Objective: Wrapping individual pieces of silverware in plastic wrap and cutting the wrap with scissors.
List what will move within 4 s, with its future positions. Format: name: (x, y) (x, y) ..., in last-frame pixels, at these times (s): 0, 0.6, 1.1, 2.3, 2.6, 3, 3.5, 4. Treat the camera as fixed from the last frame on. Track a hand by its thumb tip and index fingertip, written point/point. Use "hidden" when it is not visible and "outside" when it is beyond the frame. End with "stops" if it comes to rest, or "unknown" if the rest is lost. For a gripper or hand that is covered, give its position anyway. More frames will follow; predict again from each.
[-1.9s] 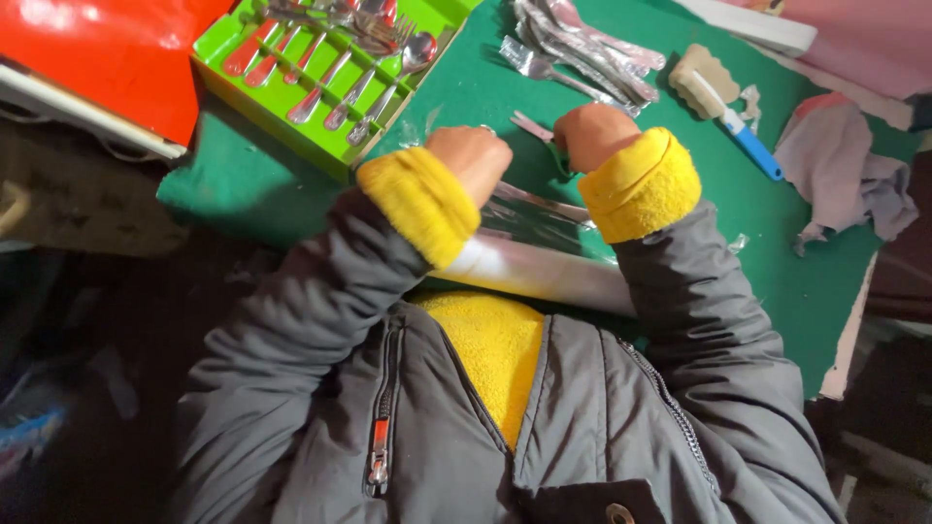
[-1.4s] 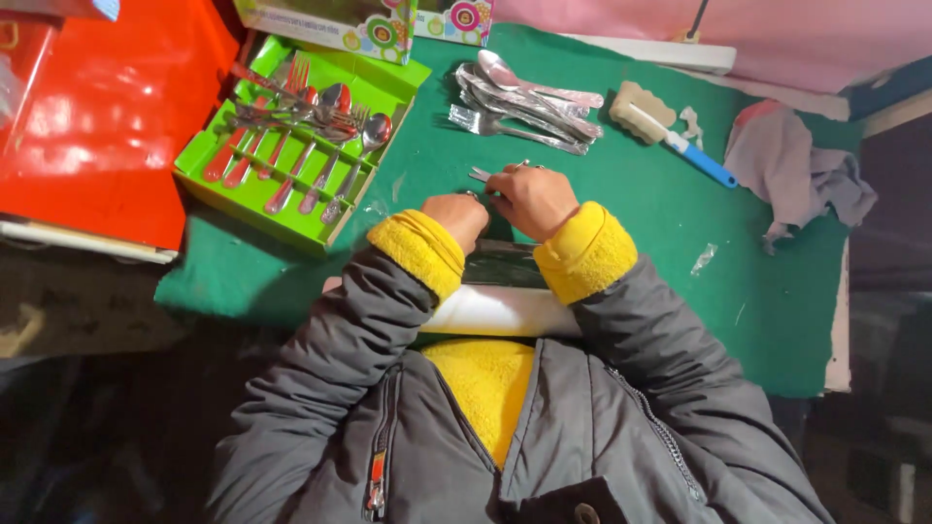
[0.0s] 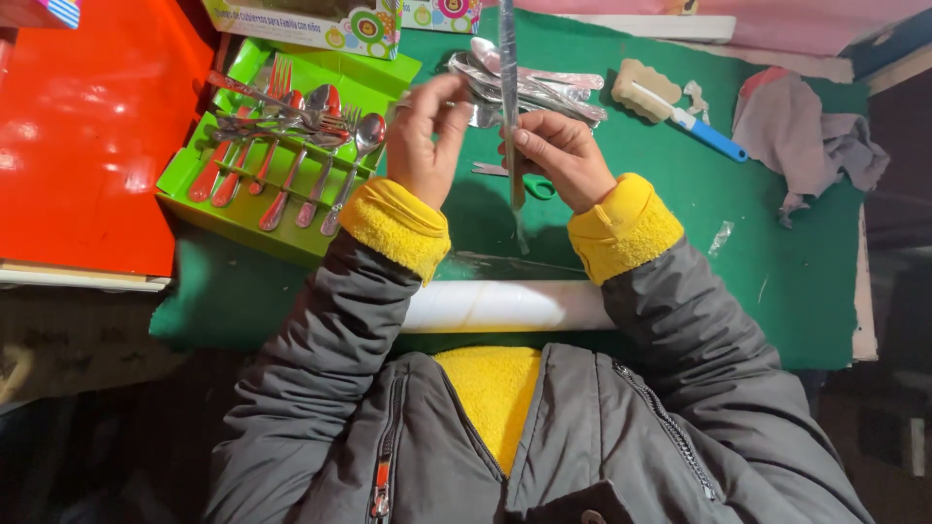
metal table knife: (511, 99) (490, 109) (480, 117) (532, 97) (527, 102) (524, 105) (523, 109) (519, 113)
piece of clear plastic wrap: (514, 128) (496, 130) (487, 139) (521, 126) (517, 127) (515, 128) (512, 134) (509, 136)
left hand: (465, 104)/(457, 76) (500, 130)/(499, 124) (472, 103)/(471, 121) (508, 149)/(496, 146) (504, 151)/(491, 149) (504, 154)/(491, 152) (497, 127)/(498, 131) (503, 140)/(516, 137)
right hand: (521, 135)/(509, 134) (507, 153)/(499, 145) (501, 159)/(493, 157) (527, 126)/(527, 123) (523, 128)/(523, 125) (522, 130)/(522, 129) (525, 130)/(515, 125) (518, 135)/(509, 135)

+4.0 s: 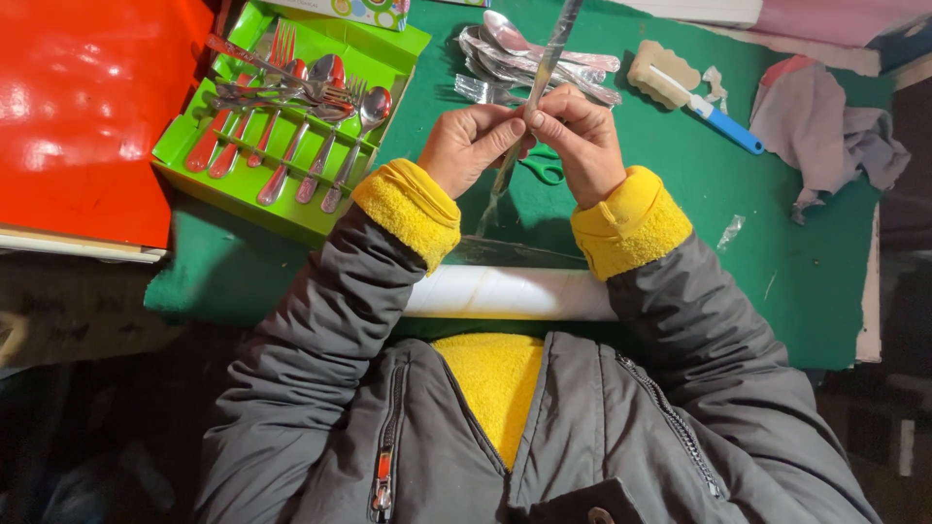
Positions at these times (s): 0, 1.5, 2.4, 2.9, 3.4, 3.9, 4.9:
metal table knife: (536, 96) (506, 87) (463, 74) (436, 68) (464, 71) (467, 69) (465, 58)
piece of clear plastic wrap: (526, 119) (505, 112) (475, 100) (458, 92) (473, 85) (478, 87) (479, 93)
left hand: (518, 124)/(532, 121) (506, 113)/(509, 103) (466, 75)/(462, 70) (431, 56)/(426, 55) (482, 90)/(472, 90) (489, 94)/(478, 89) (489, 84)/(485, 81)
right hand: (535, 119)/(526, 119) (518, 131)/(505, 117) (515, 148)/(502, 142) (512, 155)/(518, 145) (489, 180)/(506, 117) (509, 153)/(506, 148) (513, 147)/(493, 137)

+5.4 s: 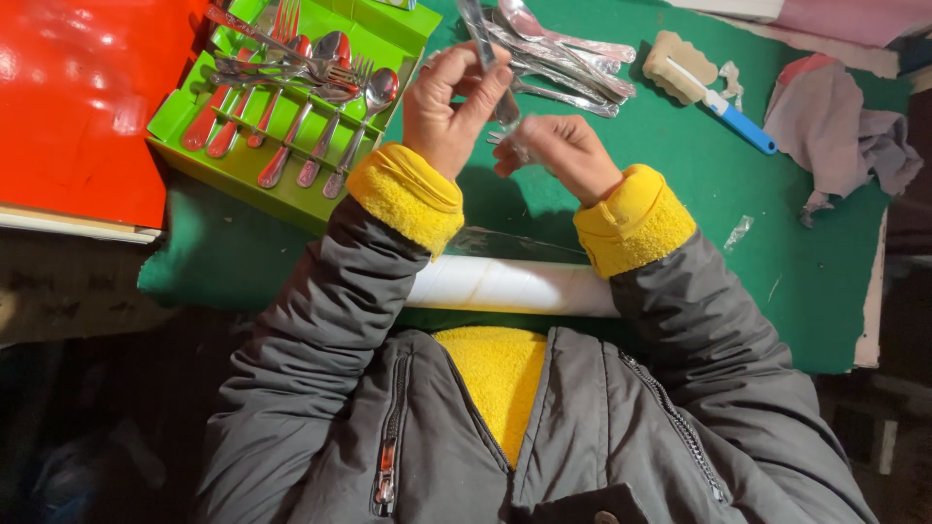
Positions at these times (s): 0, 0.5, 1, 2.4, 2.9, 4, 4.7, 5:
metal table knife: (482, 44) (480, 50) (499, 62) (537, 60) (507, 65) (501, 72) (524, 80) (497, 69)
piece of clear plastic wrap: (497, 84) (494, 84) (508, 99) (530, 88) (508, 96) (504, 105) (521, 111) (502, 103)
left hand: (504, 76)/(500, 60) (486, 62)/(501, 41) (509, 83)/(518, 67) (521, 101)/(529, 91) (511, 88)/(514, 82) (507, 87)/(502, 88) (526, 110)/(522, 115) (506, 83)/(500, 94)
right hand: (528, 128)/(506, 148) (524, 138)/(519, 123) (520, 155)/(529, 145) (513, 159)/(527, 151) (506, 172)/(518, 167) (519, 150)/(529, 141) (521, 147)/(539, 134) (515, 155)/(505, 136)

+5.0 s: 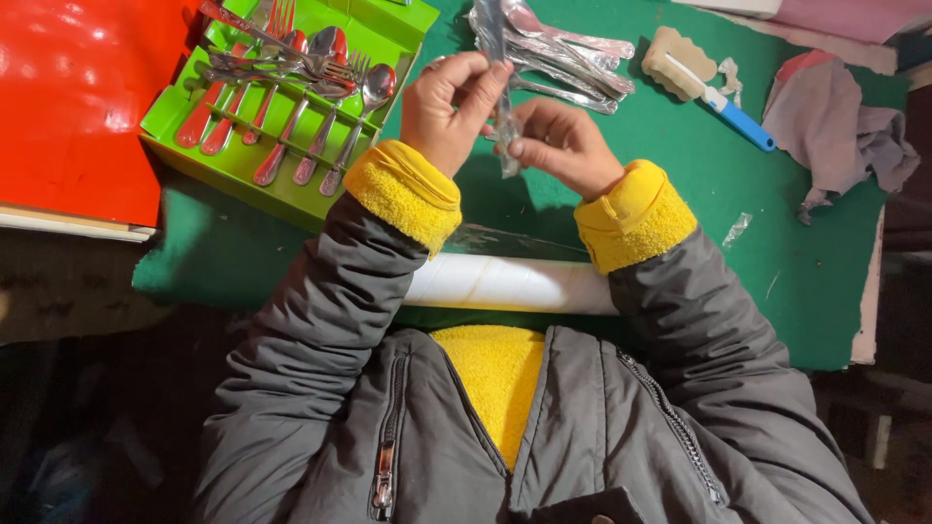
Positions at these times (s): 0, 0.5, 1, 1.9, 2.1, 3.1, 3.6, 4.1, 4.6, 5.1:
metal table knife: (497, 58) (498, 59) (520, 71) (466, 46) (469, 45) (505, 70) (508, 75) (500, 80) (503, 78) (480, 65)
piece of clear plastic wrap: (501, 93) (500, 91) (516, 100) (486, 75) (489, 77) (508, 91) (509, 96) (502, 103) (504, 101) (487, 93)
left hand: (506, 73)/(500, 85) (503, 70)/(498, 72) (522, 96)/(512, 100) (479, 55)/(475, 69) (482, 56)/(478, 70) (508, 83)/(511, 69) (510, 84)/(507, 65) (514, 81)/(487, 81) (514, 81)/(490, 81) (481, 51)/(473, 68)
right hand: (515, 147)/(505, 127) (503, 161)/(496, 163) (504, 156)/(511, 160) (521, 126)/(524, 110) (518, 123)/(522, 107) (523, 125)/(506, 125) (519, 140)/(499, 142) (519, 136)/(495, 149) (510, 148)/(501, 152) (501, 163)/(493, 161)

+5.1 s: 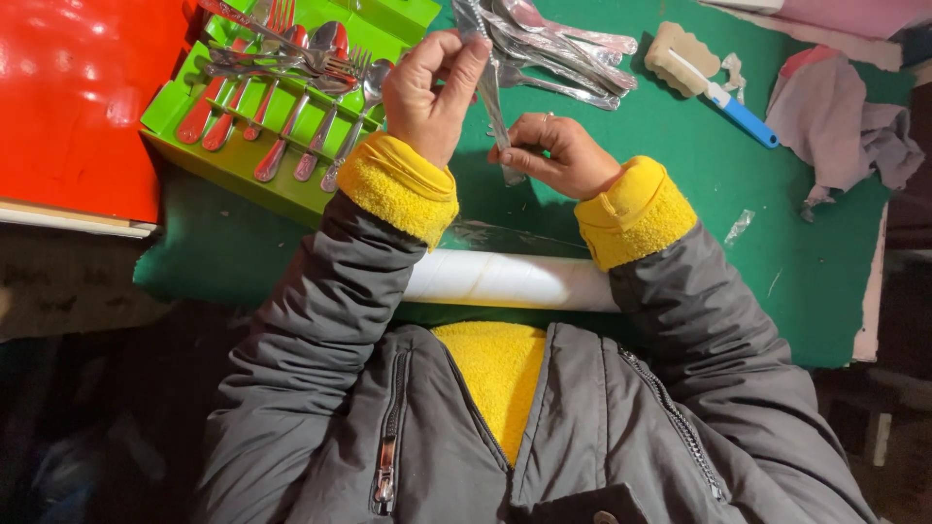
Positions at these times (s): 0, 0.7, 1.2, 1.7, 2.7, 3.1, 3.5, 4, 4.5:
metal table knife: (482, 61) (463, 60) (501, 59) (528, 99) (522, 131) (524, 116) (516, 101) (522, 108) (514, 105)
piece of clear plastic wrap: (489, 90) (476, 92) (510, 39) (572, 66) (581, 85) (577, 85) (569, 68) (571, 81) (563, 73)
left hand: (484, 47)/(475, 64) (449, 30)/(461, 29) (499, 59)/(504, 77) (524, 108)/(517, 119) (516, 112)/(515, 144) (535, 119)/(532, 128) (524, 107)/(526, 121) (529, 120)/(534, 124) (522, 111)/(525, 133)
right hand: (503, 160)/(495, 159) (501, 168)/(498, 169) (529, 122)/(519, 105) (545, 99)/(538, 98) (570, 95)/(567, 97) (585, 80)/(590, 87) (573, 86)/(572, 79) (557, 90)/(543, 97) (580, 79)/(577, 50)

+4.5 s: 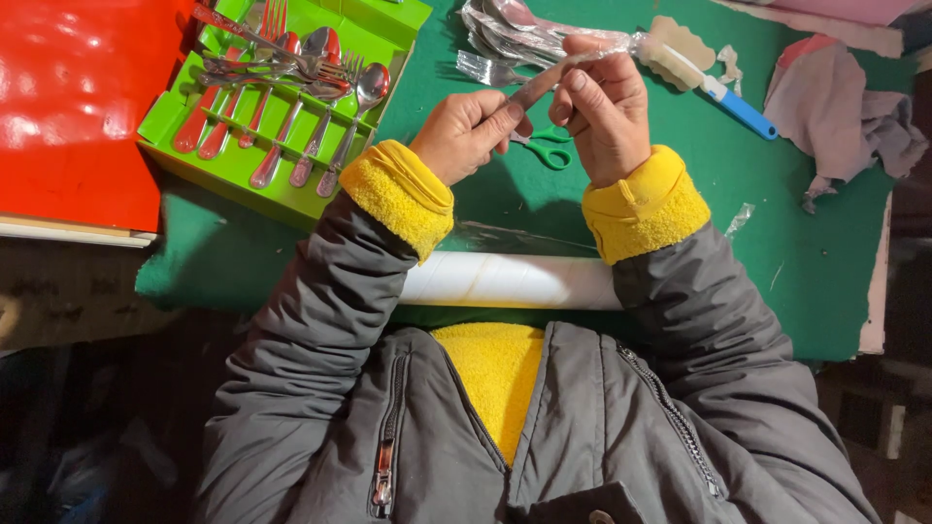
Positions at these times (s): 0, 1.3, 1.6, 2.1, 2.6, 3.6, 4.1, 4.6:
metal table knife: (513, 106) (512, 92) (513, 96) (518, 108) (525, 128) (519, 121) (526, 132) (521, 108)
piece of clear plastic wrap: (561, 73) (550, 67) (554, 72) (557, 80) (564, 89) (540, 90) (536, 106) (544, 88)
left hand: (521, 111)/(524, 134) (508, 100)/(507, 85) (511, 103)/(508, 89) (516, 111)/(518, 104) (526, 121)/(537, 134) (521, 116)/(522, 133) (521, 129)/(525, 145) (520, 113)/(525, 116)
right hand: (577, 79)/(575, 49) (580, 75)/(584, 44) (585, 70)/(591, 45) (594, 64)/(587, 58) (604, 66)/(594, 72) (587, 71)/(578, 73) (577, 88)/(580, 82) (591, 63)/(589, 60)

